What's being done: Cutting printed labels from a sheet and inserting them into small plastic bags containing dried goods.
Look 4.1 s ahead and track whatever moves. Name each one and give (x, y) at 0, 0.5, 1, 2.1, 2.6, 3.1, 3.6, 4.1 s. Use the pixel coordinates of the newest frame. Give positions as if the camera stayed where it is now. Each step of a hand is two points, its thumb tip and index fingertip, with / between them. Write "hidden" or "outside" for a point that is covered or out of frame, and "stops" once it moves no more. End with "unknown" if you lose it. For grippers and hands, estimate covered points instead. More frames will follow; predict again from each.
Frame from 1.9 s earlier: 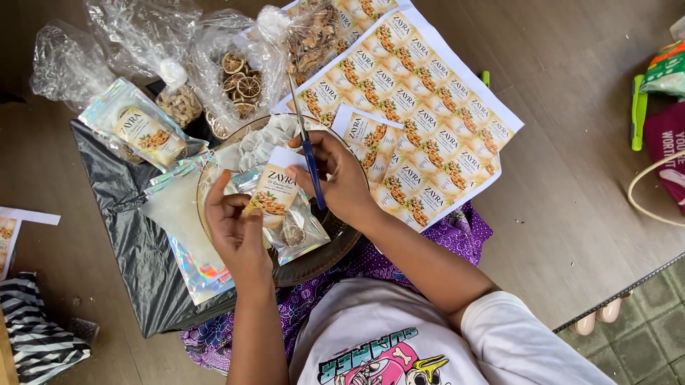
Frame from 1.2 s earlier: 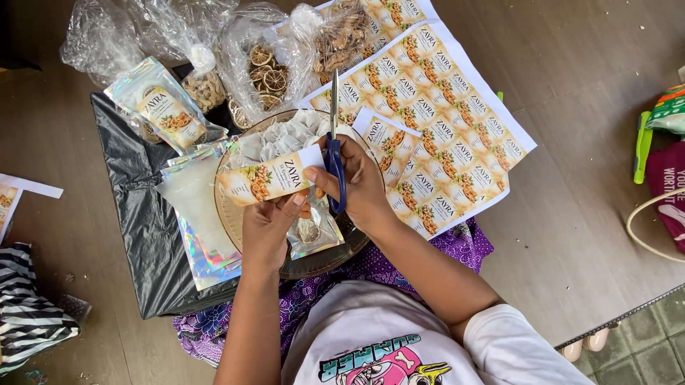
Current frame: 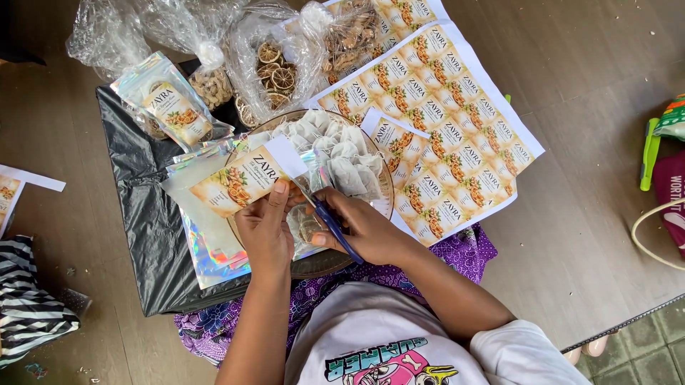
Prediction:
left hand: (279, 184)/(277, 175) (288, 187)/(278, 174) (289, 189)/(275, 173) (292, 191)/(278, 174) (293, 184)/(288, 179) (297, 184)/(289, 176) stops

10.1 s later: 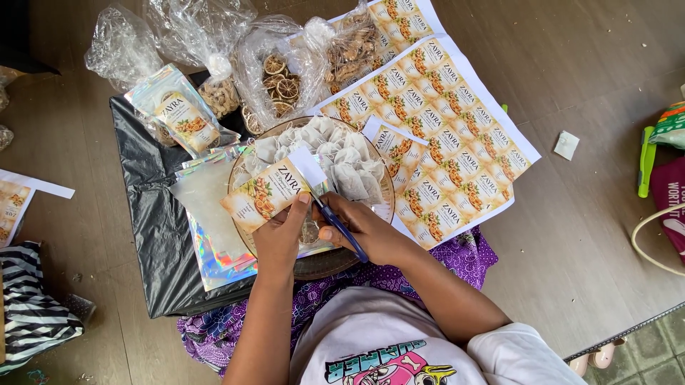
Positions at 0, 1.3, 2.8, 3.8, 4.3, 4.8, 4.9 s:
left hand: (310, 202)/(295, 186) (310, 204)/(289, 184) (310, 208)/(289, 185) (311, 206)/(295, 185) (312, 198)/(302, 184) (315, 205)/(294, 183) (313, 209)/(304, 197)

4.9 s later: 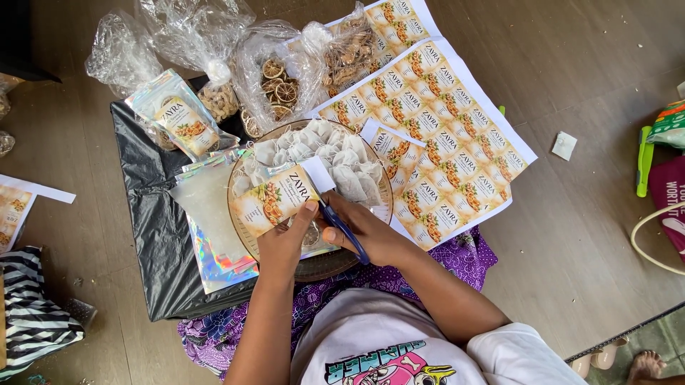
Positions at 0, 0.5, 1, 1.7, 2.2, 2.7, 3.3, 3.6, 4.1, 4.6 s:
left hand: (311, 211)/(303, 199) (320, 221)/(293, 192) (319, 217)/(302, 193) (312, 212)/(296, 190) (320, 216)/(296, 193) (319, 215)/(290, 191) (321, 213)/(305, 204) (318, 217)/(294, 194) stops

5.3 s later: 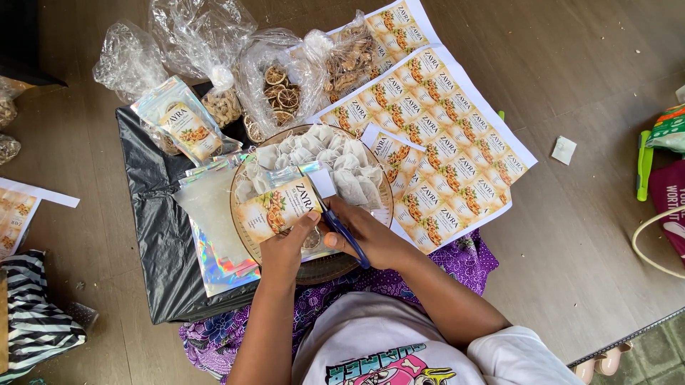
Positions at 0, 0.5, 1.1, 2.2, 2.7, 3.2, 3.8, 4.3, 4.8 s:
left hand: (316, 213)/(307, 205) (323, 218)/(312, 208) (317, 224)/(302, 204) (320, 225)/(300, 200) (319, 226)/(304, 202) (322, 228)/(312, 205) (318, 223)/(304, 200) (322, 208)/(312, 214) (310, 214)/(296, 196)

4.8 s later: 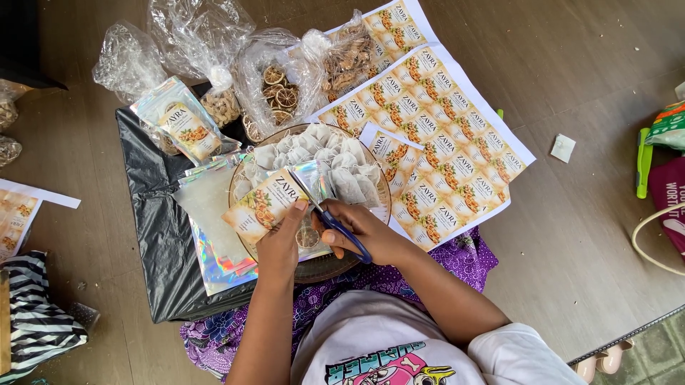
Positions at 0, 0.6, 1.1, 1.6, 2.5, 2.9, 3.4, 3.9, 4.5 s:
blue-handled scissors: (321, 213) (358, 193) (384, 178) (407, 160) (361, 176) (358, 173) (366, 165) (346, 188) (352, 183)
single printed Zayra label: (267, 206) (266, 208) (275, 208) (279, 206) (313, 206) (323, 169) (315, 178) (305, 201) (306, 180)
white paper offcut: hidden (309, 197) (334, 189) (396, 256) stops
left hand: (309, 214)/(295, 196) (314, 189)/(300, 203) (315, 199)/(301, 240) (318, 210)/(299, 192) (340, 226)/(324, 203) (306, 199)/(309, 199) (309, 202)/(312, 190) (285, 193)/(284, 192) (302, 194)/(258, 170)
right hand: (322, 230)/(316, 229) (334, 199)/(344, 184) (368, 193)/(375, 175) (414, 184)/(415, 162) (349, 191)/(351, 172) (342, 189)/(349, 172) (347, 182)/(351, 162) (335, 208)/(336, 186) (334, 205)/(337, 182)

